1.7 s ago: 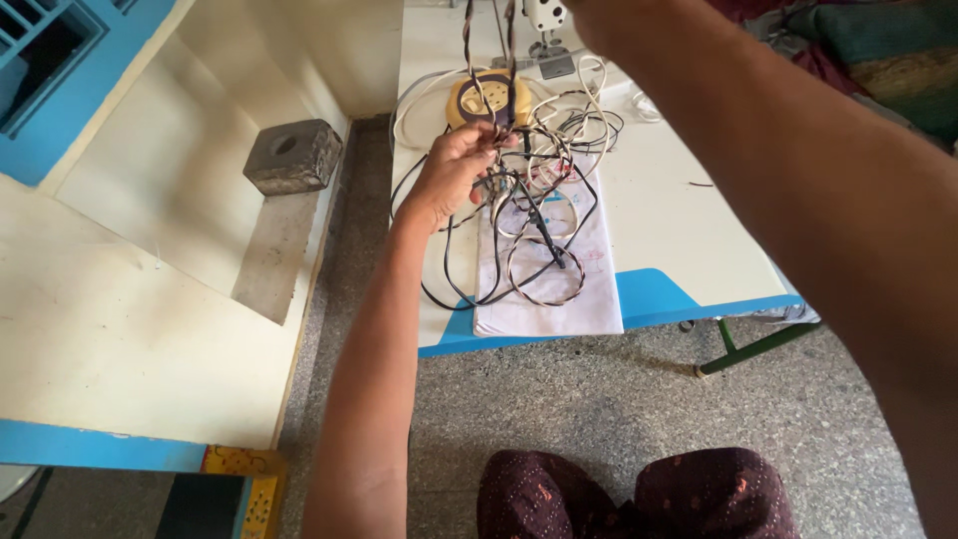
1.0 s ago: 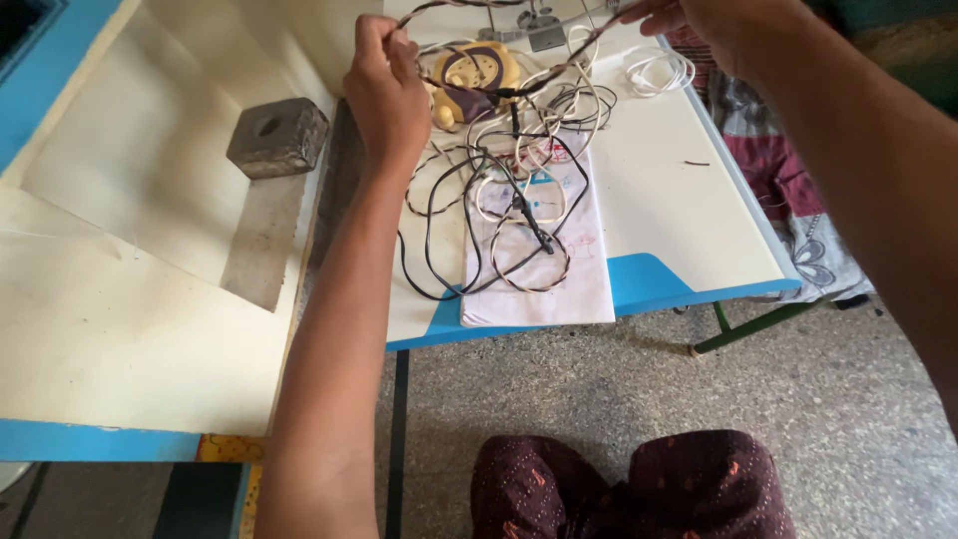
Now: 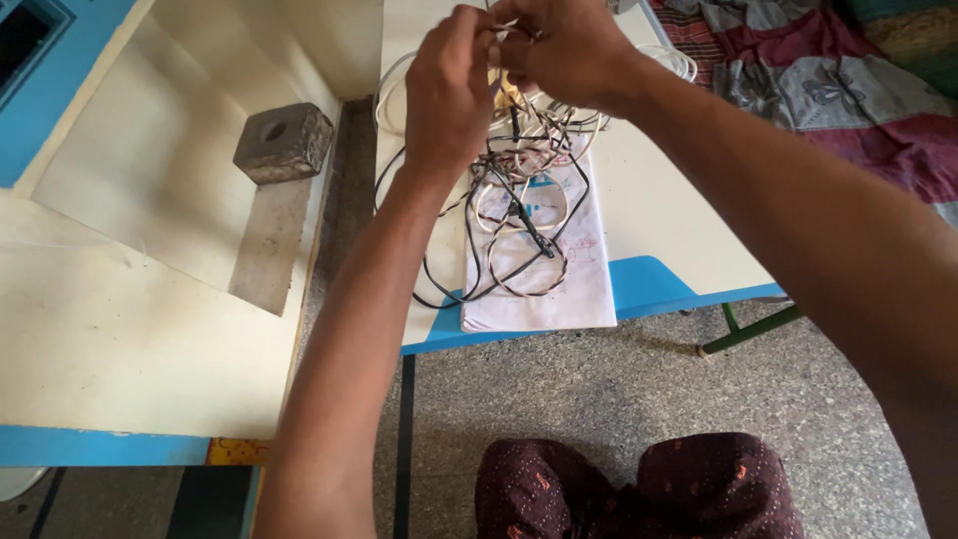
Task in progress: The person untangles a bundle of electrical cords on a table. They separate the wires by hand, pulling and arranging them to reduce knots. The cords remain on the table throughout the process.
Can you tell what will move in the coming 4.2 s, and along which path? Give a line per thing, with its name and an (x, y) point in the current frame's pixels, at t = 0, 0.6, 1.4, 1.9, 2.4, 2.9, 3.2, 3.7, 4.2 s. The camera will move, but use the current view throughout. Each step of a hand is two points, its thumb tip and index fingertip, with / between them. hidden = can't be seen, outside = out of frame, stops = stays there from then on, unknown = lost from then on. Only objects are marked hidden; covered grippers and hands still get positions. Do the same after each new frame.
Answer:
twisted brown and white cord: (506, 90) (520, 82) (564, 95) (557, 85) (536, 142) (573, 123) (581, 121) (571, 104) (577, 100)
blue plug with short twisted wire: hidden hidden outside (642, 15) (629, 52) (613, 67) hidden hidden hidden
left hand: (484, 42)/(480, 28) (523, 162)/(500, 177) (555, 189)/(551, 197) (402, 108)/(400, 108) (373, 169)/(368, 168) (531, 148)/(535, 130) (603, 174)/(578, 118) (538, 84)/(536, 96) (537, 47)/(544, 25)
right hand: (490, 41)/(486, 41) outside/(552, 0) outside outside (685, 50)/(688, 47) (657, 50)/(658, 53) (645, 21)/(646, 38) (676, 48)/(686, 67) (587, 164)/(590, 123)

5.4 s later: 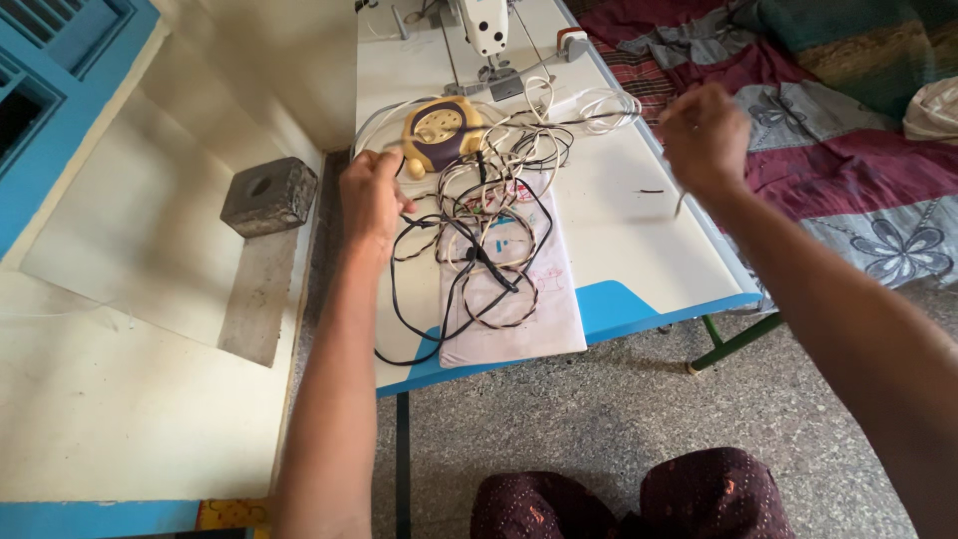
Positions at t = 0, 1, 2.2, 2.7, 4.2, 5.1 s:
twisted brown and white cord: (524, 135) (529, 168) (521, 148) (525, 152) (546, 164) (541, 156)
blue plug with short twisted wire: hidden (565, 184) (536, 142) hidden (580, 193) (561, 200)
left hand: (394, 152)/(394, 171) (508, 165)/(514, 130) (506, 159)/(500, 130) (529, 166)/(509, 141) (507, 163)/(522, 166) (499, 172)/(519, 172)
right hand: (675, 107)/(674, 111) (554, 203)/(546, 181) (538, 158)/(531, 115) (561, 141)/(547, 138) (600, 148)/(584, 158) (581, 157)/(563, 166)

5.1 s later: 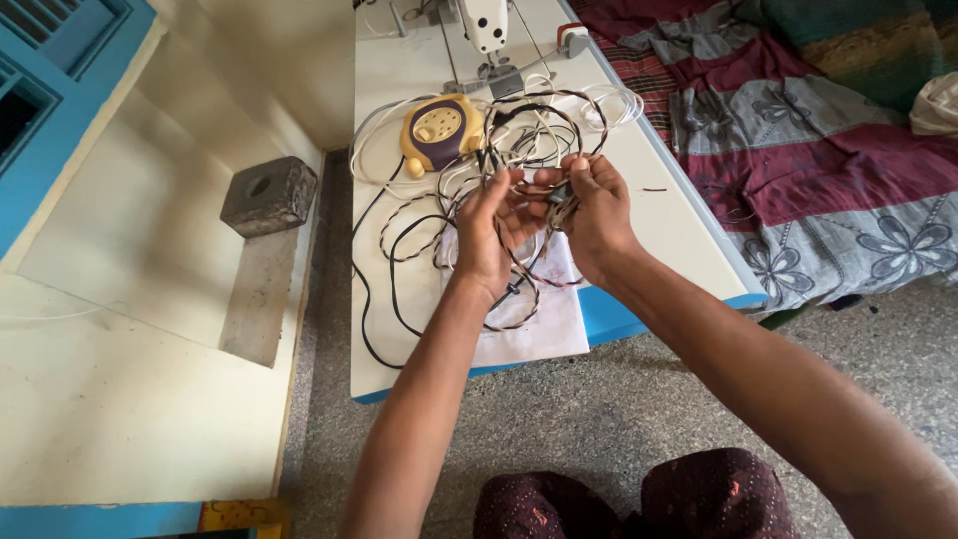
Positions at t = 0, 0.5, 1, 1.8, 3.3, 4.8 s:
twisted brown and white cord: (542, 157) (520, 173) (525, 190) (528, 185) (513, 162) (536, 117)
blue plug with short twisted wire: (561, 202) (555, 215) (558, 221) (564, 234) (555, 240) (540, 181)
left hand: (499, 173)/(519, 174) (467, 148)/(472, 145) (516, 161)/(507, 161) (542, 169)/(531, 180) (455, 165)/(470, 177) (471, 130)/(511, 137)
right hand: (581, 158)/(564, 168) (561, 175)/(543, 183) (550, 182)/(537, 191) (546, 182)/(529, 149) (566, 162)/(567, 161) (581, 133)/(578, 132)

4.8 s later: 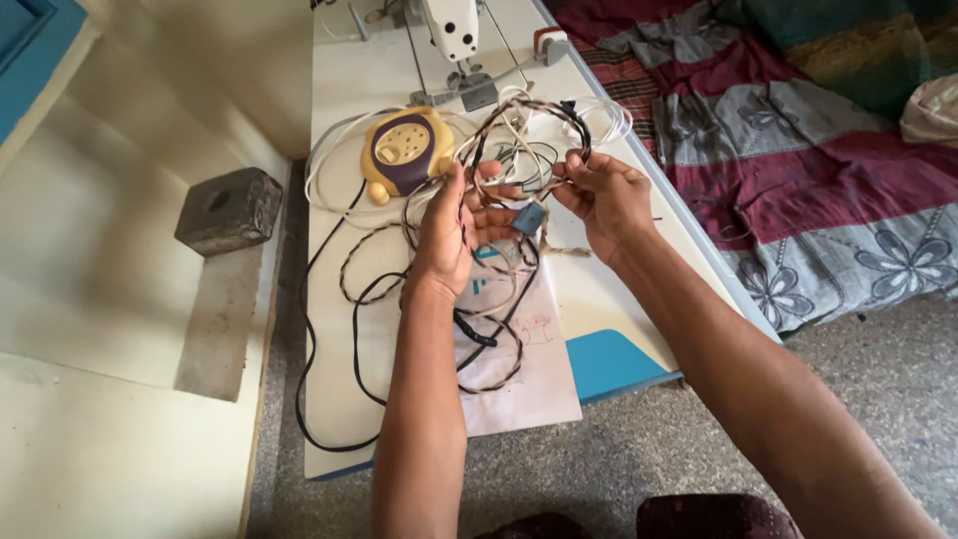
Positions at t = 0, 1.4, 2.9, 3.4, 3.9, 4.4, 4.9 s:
blue plug with short twisted wire: (530, 219) (533, 223) (529, 234) (528, 237) (514, 224) stops
left hand: (449, 166)/(496, 169) (436, 181)/(466, 162) (510, 197)/(504, 181) (515, 198)/(498, 193) (504, 187)/(491, 184) (500, 186)/(491, 183) (497, 182)/(494, 183)
right hand: (574, 162)/(571, 161) (571, 164)/(567, 164) (560, 165)/(556, 167) (558, 165)/(553, 166) (542, 180)/(542, 159) (535, 193)/(535, 170) (540, 187)/(534, 171)

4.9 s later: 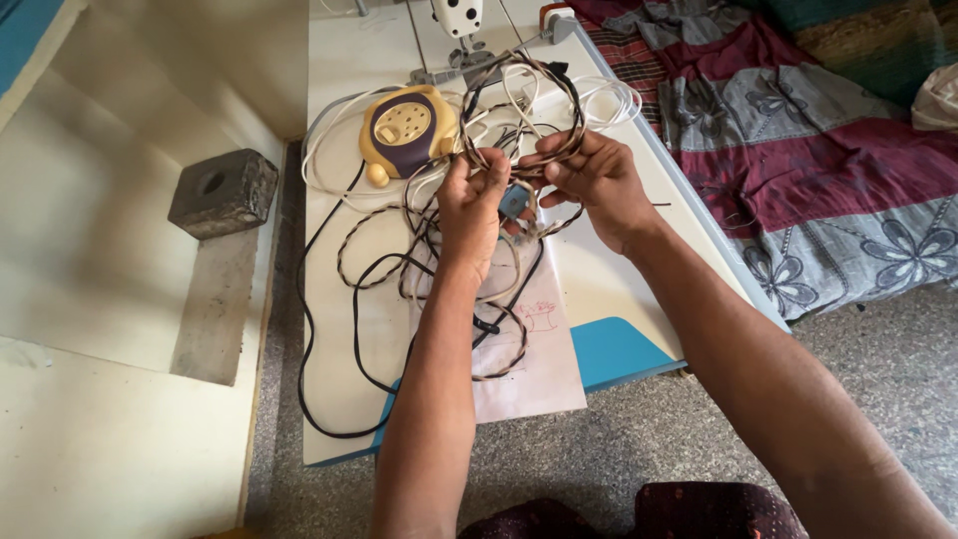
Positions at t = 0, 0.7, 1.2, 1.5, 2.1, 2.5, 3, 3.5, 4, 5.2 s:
twisted brown and white cord: (521, 117) (540, 114) (533, 129) (535, 119) (540, 122) (537, 126) (541, 126) (540, 122) (511, 146) (493, 154)
blue plug with short twisted wire: (515, 201) (540, 186) (534, 190) (517, 192) (520, 194) (505, 185) (487, 175) (512, 165) (496, 174) (510, 217)
left hand: (504, 161)/(500, 162) (539, 205)/(527, 143) (528, 186)/(522, 142) (520, 194)/(511, 133) (515, 192)/(508, 132) (502, 182)/(498, 153) (500, 188)/(476, 148) (519, 180)/(486, 146) (517, 169)/(505, 169) (441, 158)/(452, 161)
right hand: (550, 167)/(543, 150) (571, 144)/(568, 135) (562, 148)/(555, 126) (567, 150)/(559, 130) (560, 175)/(580, 154) (555, 170)/(571, 154) (557, 167)/(560, 140) (553, 172)/(551, 148) (539, 192)/(534, 167) (551, 181)/(542, 144)

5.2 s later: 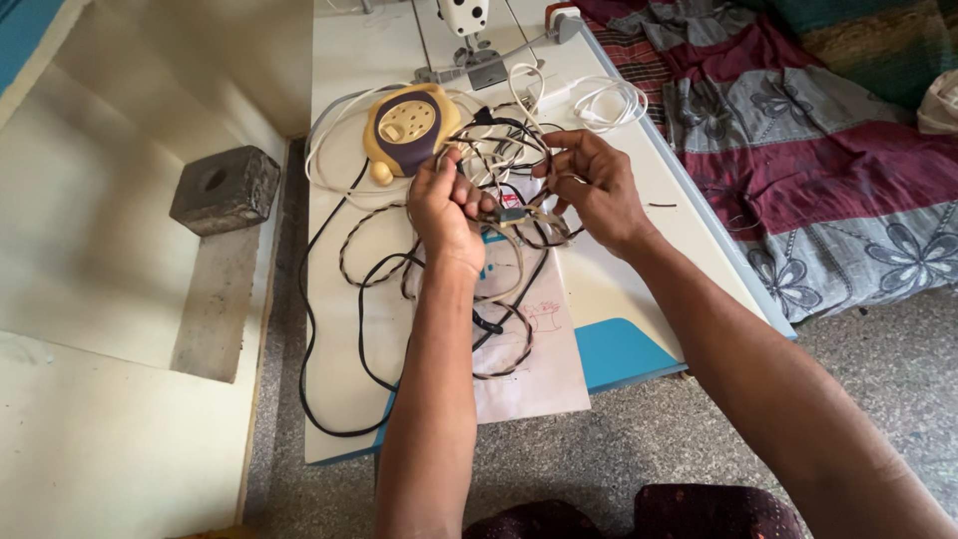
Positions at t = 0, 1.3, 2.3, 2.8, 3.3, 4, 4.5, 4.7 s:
twisted brown and white cord: (497, 153) (483, 157) (522, 166) (530, 174) (555, 176) (514, 191) (510, 176) (514, 179)
blue plug with short twisted wire: (513, 216) (513, 212) (521, 224) (521, 233) (542, 240) (646, 261) (733, 278) (733, 278)
left hand: (444, 156)/(456, 159) (450, 152)/(467, 145) (478, 155)/(511, 162) (494, 159)/(533, 174) (531, 169)/(574, 187) (462, 143)/(494, 172) (479, 154)/(495, 166) (487, 156)/(501, 158)
right hand: (555, 180)/(546, 143) (566, 152)/(540, 187) (537, 173)/(561, 156) (571, 139)/(583, 141) (598, 119)/(609, 129) (608, 124)/(623, 91) (550, 162)/(543, 151) (554, 158)/(542, 143)

